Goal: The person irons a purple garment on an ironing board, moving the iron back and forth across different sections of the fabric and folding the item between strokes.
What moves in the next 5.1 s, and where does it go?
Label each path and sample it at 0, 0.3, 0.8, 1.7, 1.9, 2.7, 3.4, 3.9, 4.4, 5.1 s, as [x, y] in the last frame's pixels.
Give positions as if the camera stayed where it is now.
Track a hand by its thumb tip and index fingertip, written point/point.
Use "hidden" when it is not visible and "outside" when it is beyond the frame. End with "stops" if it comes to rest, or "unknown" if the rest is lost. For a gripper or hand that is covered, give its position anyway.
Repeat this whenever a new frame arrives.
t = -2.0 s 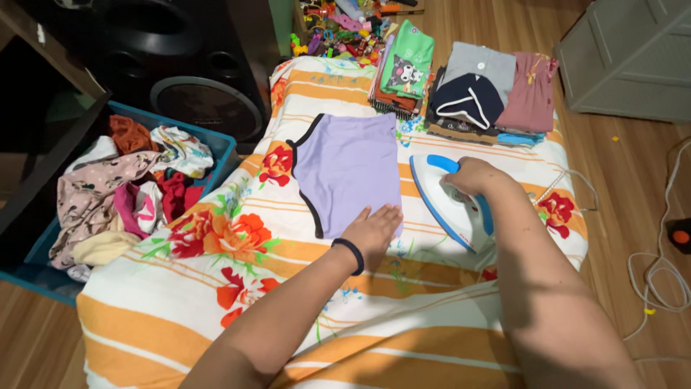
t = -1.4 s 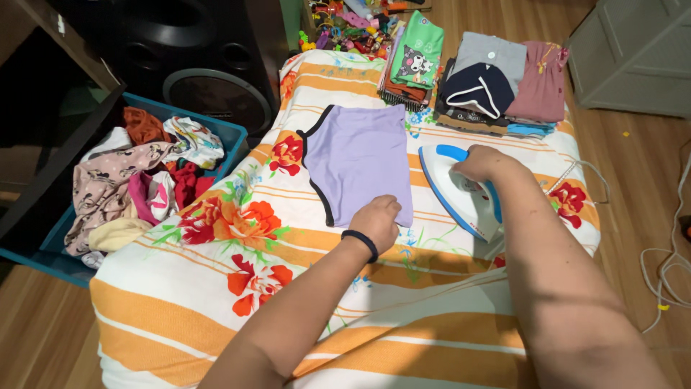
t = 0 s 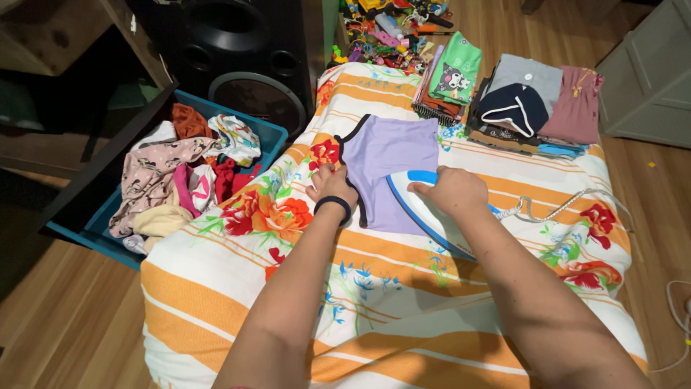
blue and white iron: [435, 210] [436, 210] [436, 210] [437, 209] [438, 210] [438, 208] [446, 210] [473, 219] [462, 202] [444, 212]
left hand: [349, 190]/[347, 169] [356, 192]/[355, 172] [340, 186]/[327, 171] [338, 178]/[323, 164] [340, 189]/[326, 176] [356, 154]/[349, 133] [373, 176]/[364, 153] [401, 205]/[401, 180] [445, 278]/[462, 246] [373, 218]/[363, 238]
right hand: [408, 189]/[442, 182] [408, 188]/[440, 182] [410, 189]/[440, 182] [411, 189]/[443, 181] [411, 190]/[442, 180] [413, 190]/[445, 184] [418, 188]/[452, 184] [452, 211]/[478, 197] [440, 187]/[473, 184] [428, 206]/[451, 202]

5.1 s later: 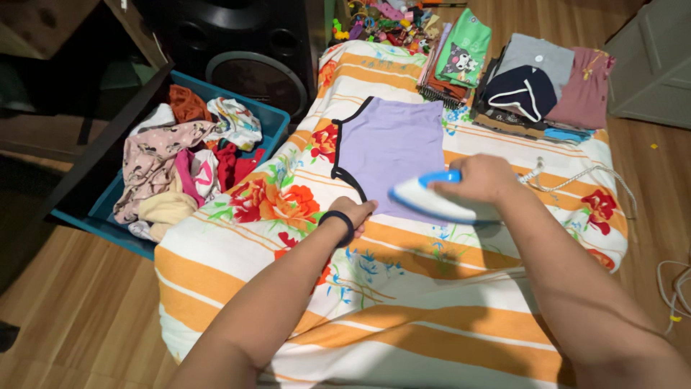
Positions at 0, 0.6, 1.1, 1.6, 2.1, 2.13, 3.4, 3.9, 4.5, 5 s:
blue and white iron: [448, 197] [434, 190] [431, 195] [433, 199] [443, 190] [443, 190] [450, 195] [410, 213] [398, 212] [399, 218]
right hand: [432, 191]/[455, 186] [409, 194]/[430, 180] [404, 197]/[430, 184] [404, 200]/[429, 186] [412, 176]/[445, 177] [411, 177]/[443, 176] [420, 168]/[454, 172] [383, 186]/[410, 180] [373, 183]/[398, 181] [375, 190]/[401, 190]

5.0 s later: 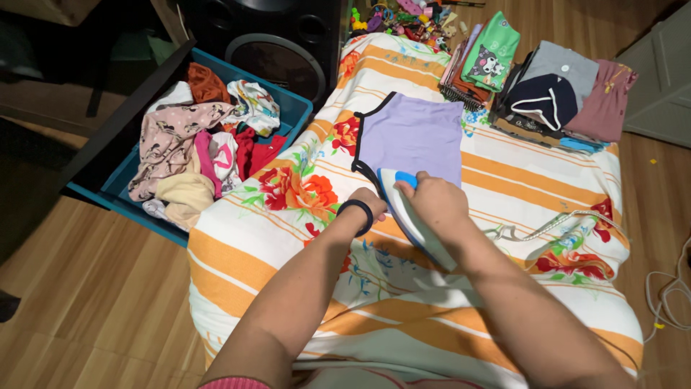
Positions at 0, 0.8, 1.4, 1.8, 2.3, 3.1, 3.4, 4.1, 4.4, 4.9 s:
blue and white iron: [418, 214] [423, 186] [456, 187] [412, 159] [415, 168] [443, 173] [479, 179] [473, 170] [433, 184] [465, 185]
left hand: [383, 205]/[381, 217] [382, 205]/[378, 215] [389, 196]/[357, 153] stops
right hand: [397, 185]/[421, 187] [400, 176]/[417, 159] [427, 178]/[450, 162] [381, 144]/[409, 135] [385, 164]/[404, 149] [415, 153]/[443, 151] [451, 157]/[480, 159] [441, 153]/[472, 150] [403, 166]/[432, 161] [438, 179]/[458, 165]

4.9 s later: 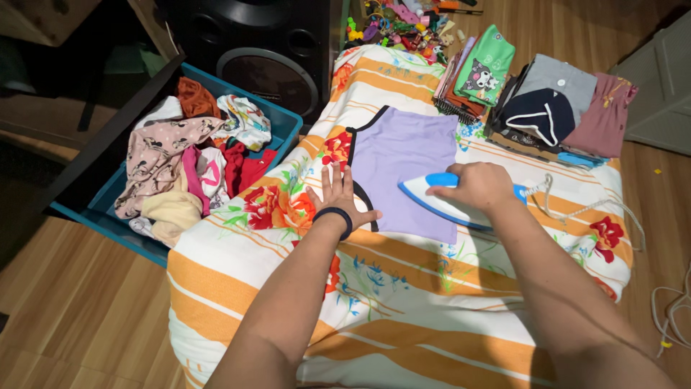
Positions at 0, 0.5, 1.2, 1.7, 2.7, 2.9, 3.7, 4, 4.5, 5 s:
blue and white iron: [458, 200] [459, 203] [437, 199] [422, 192] [451, 192] [433, 188] [404, 176] [401, 194] [401, 215] [400, 218]
left hand: [380, 219]/[345, 167] [380, 224]/[344, 167] [380, 228]/[344, 166] [379, 228]/[343, 166] [380, 213]/[346, 166] [380, 214]/[344, 166] [379, 215]/[342, 165] [380, 225]/[345, 165] [364, 234]/[347, 165] [373, 231]/[347, 165]
right hand: [430, 194]/[451, 179] [434, 205]/[450, 188] [411, 206]/[425, 185] [392, 193]/[412, 175] [420, 180]/[450, 173] [405, 183]/[431, 174] [374, 164]/[404, 157] [372, 171]/[403, 166] [376, 183]/[404, 184] [379, 188]/[404, 186]

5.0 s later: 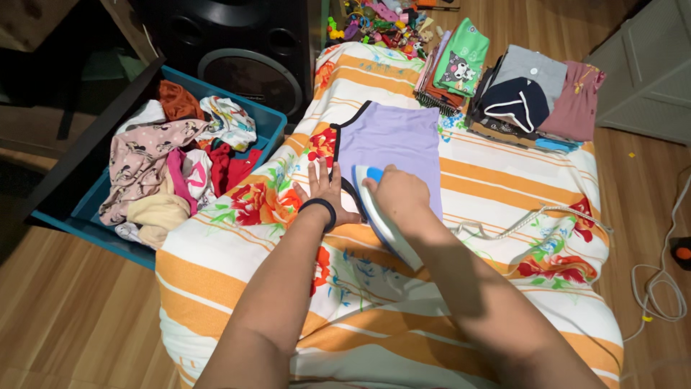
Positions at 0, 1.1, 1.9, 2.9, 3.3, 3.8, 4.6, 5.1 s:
blue and white iron: [388, 212] [447, 205] [414, 178] [499, 202] [501, 200] [501, 200] [482, 189] [439, 200]
purple shorts with black trim: [389, 163] [389, 163] [389, 163] [389, 163] [388, 166] [392, 192] [397, 198] [397, 195]
left hand: [362, 225]/[334, 162] [367, 212]/[333, 164] [367, 218]/[334, 164] [364, 218]/[353, 183] [363, 219]/[362, 214] [369, 248]/[367, 245] [337, 192]/[334, 194] [332, 194]/[327, 195]
right hand: [366, 183]/[391, 180] [419, 206]/[435, 184] [386, 171]/[408, 155] [452, 183]/[465, 168] [429, 231]/[430, 225] [438, 265]/[437, 255] [464, 170]/[491, 163] [416, 189]/[443, 183]

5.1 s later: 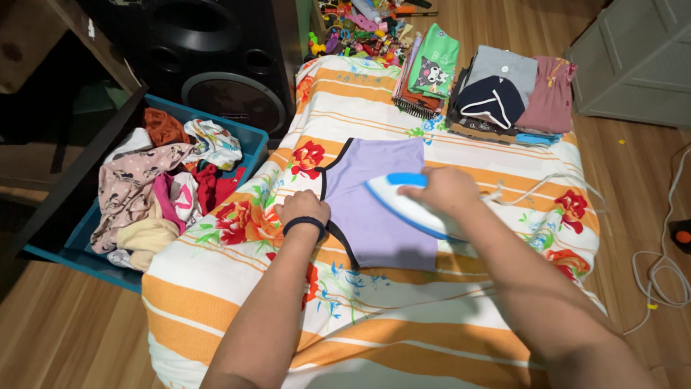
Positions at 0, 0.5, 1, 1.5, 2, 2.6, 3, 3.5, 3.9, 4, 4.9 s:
blue and white iron: [421, 204] [439, 210] [440, 213] [453, 188] [449, 174] [447, 166] [448, 178] [425, 163] [431, 176] [433, 175] [437, 165]
left hand: [318, 205]/[314, 206] [375, 162]/[367, 162] [410, 140]/[406, 137] [416, 131]/[412, 131] [387, 153]/[380, 145] [362, 161]/[357, 144] [359, 160]/[356, 138] stops
right hand: [397, 194]/[424, 187] [424, 208]/[438, 199] [421, 211]/[431, 201] [435, 166]/[457, 171] [435, 149]/[458, 156] [431, 139]/[453, 149] [434, 163]/[455, 168] [407, 149]/[435, 152] [419, 176]/[436, 168] [421, 173]/[441, 167] [418, 147]/[439, 139]

